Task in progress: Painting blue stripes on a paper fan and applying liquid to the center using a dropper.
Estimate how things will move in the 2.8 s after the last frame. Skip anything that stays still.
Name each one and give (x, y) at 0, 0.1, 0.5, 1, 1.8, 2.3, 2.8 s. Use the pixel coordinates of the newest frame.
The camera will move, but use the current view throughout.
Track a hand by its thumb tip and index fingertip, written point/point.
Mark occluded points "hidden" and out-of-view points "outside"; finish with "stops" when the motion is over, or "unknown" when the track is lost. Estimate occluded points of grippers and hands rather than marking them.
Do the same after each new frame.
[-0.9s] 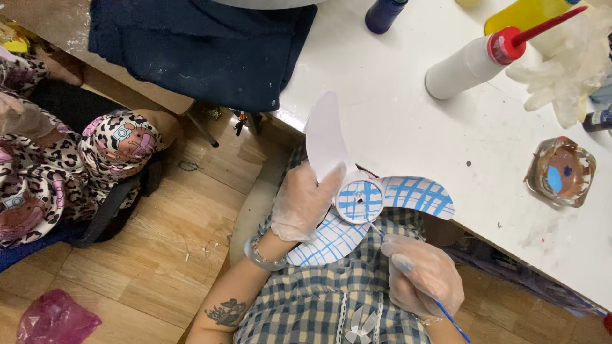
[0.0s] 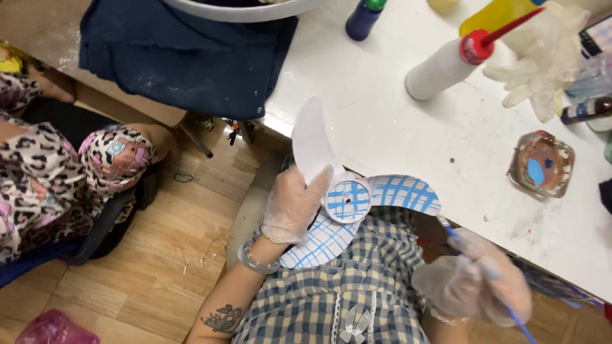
thin blue paintbrush: (488, 277) (520, 275) outside (611, 204) (536, 265) (395, 265) (401, 257)
right hand: (475, 262)/(458, 250) (512, 261)/(505, 255) outside (597, 184)/(601, 187) (505, 235)/(511, 246) (369, 246)/(377, 240) (376, 240)/(386, 236)

